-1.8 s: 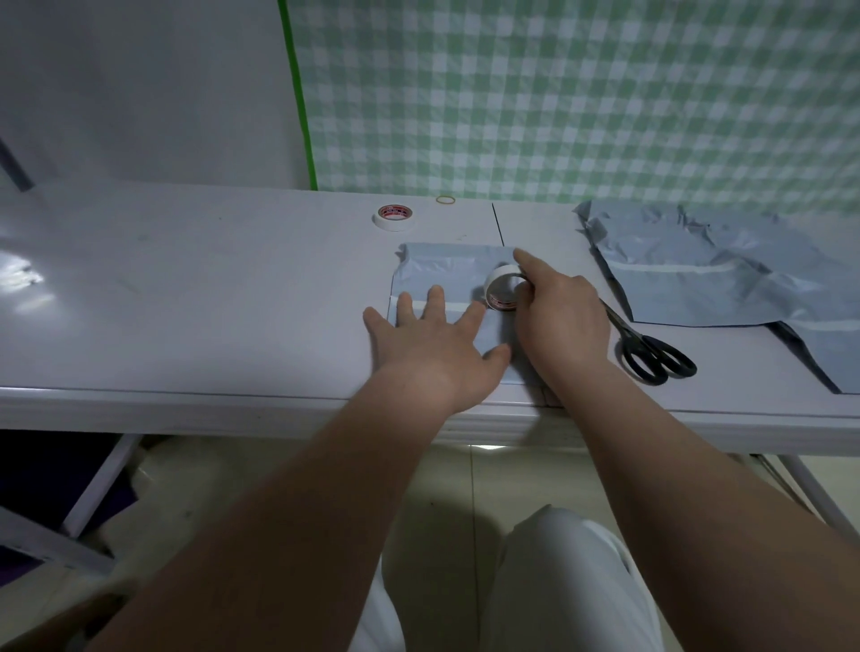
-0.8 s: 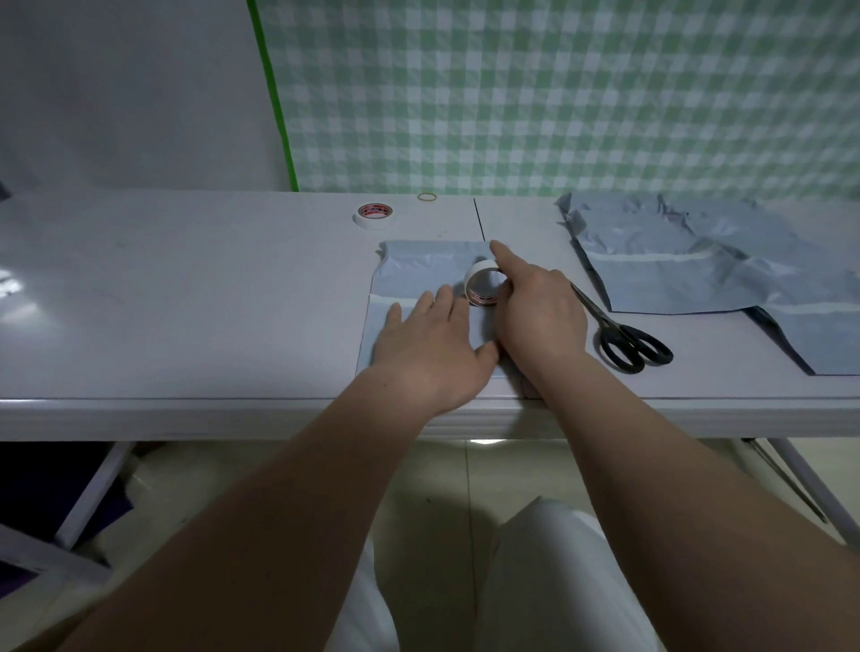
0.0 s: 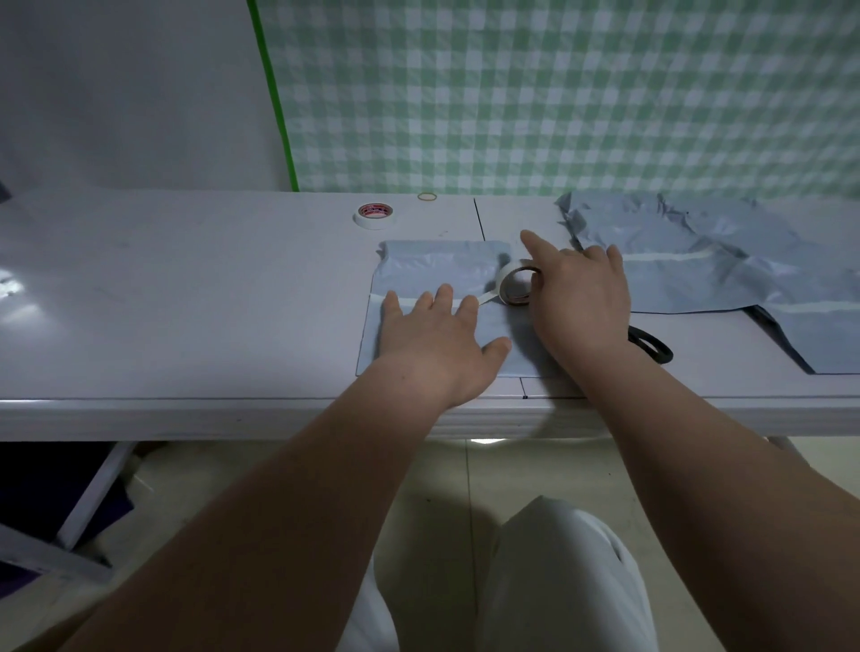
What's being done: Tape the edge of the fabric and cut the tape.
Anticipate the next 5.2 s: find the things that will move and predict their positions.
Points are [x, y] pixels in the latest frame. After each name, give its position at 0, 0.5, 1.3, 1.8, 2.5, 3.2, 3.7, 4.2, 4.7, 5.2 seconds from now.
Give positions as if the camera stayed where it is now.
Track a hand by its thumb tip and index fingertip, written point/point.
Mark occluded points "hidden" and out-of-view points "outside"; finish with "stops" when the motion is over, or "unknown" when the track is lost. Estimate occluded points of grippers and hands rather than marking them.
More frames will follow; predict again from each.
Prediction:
white tape roll: [517, 282] [510, 282] [549, 283] [544, 285] [562, 284] [558, 284] [550, 277] [518, 274] [509, 273] [510, 273]
black-handled scissors: [637, 339] [637, 339] [637, 339] [637, 339] [637, 339] [637, 339] [637, 339] [630, 330] [630, 342] [612, 334]
left hand: [503, 331]/[472, 286] [511, 322]/[489, 282] [523, 330]/[490, 285] [539, 326]/[514, 289] [542, 334]/[519, 291] [550, 331]/[523, 297] [534, 283]/[533, 285] [496, 274]/[505, 278] [488, 273]/[497, 275] [487, 272]/[496, 274]
right hand: [551, 272]/[531, 226] [538, 279]/[515, 242] [581, 278]/[543, 252] [559, 281]/[535, 247] [596, 270]/[564, 245] [585, 260]/[584, 258] [620, 273]/[607, 263] [638, 340]/[675, 340] [603, 302]/[579, 375] [565, 298]/[558, 355]

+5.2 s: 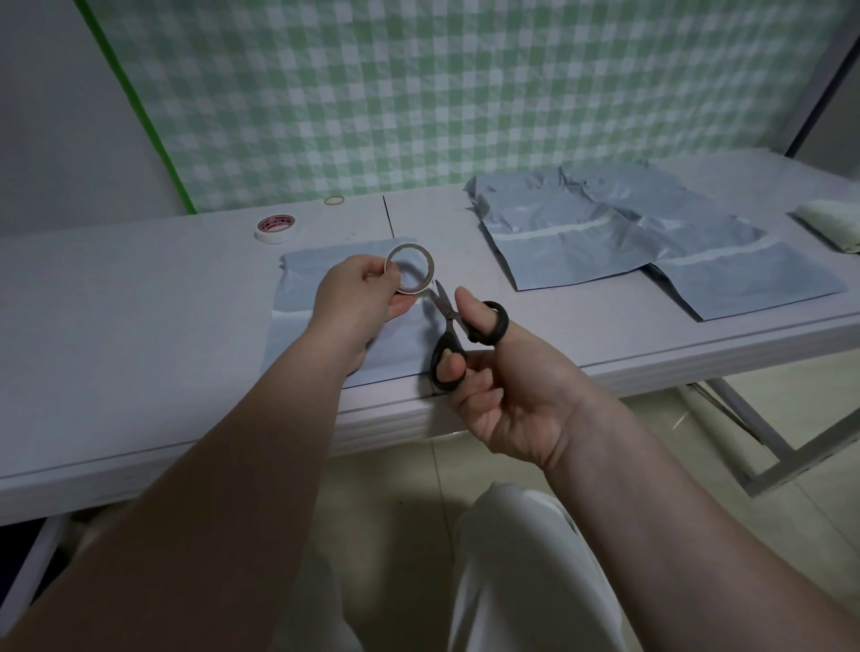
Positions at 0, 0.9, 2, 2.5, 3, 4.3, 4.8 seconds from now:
white tape roll: [410, 269] [408, 268] hidden [200, 317] stops
black-handled scissors: [457, 328] [435, 324] [433, 304] [406, 293] stops
gray-blue fabric sheet: [355, 309] [355, 309] [355, 309] [360, 309] [355, 318] [369, 337] [560, 259]
left hand: [391, 271]/[400, 272] [392, 271]/[400, 270] [213, 311]/[231, 290] [269, 315]/[257, 300] [268, 322]/[236, 311] [299, 345]/[311, 307] [505, 258]/[505, 206]
right hand: [448, 290]/[448, 348] [435, 289]/[447, 335] [494, 278]/[484, 275] [437, 276]/[452, 268] [455, 293]/[460, 292] [417, 329]/[400, 296] [603, 233]/[566, 221]

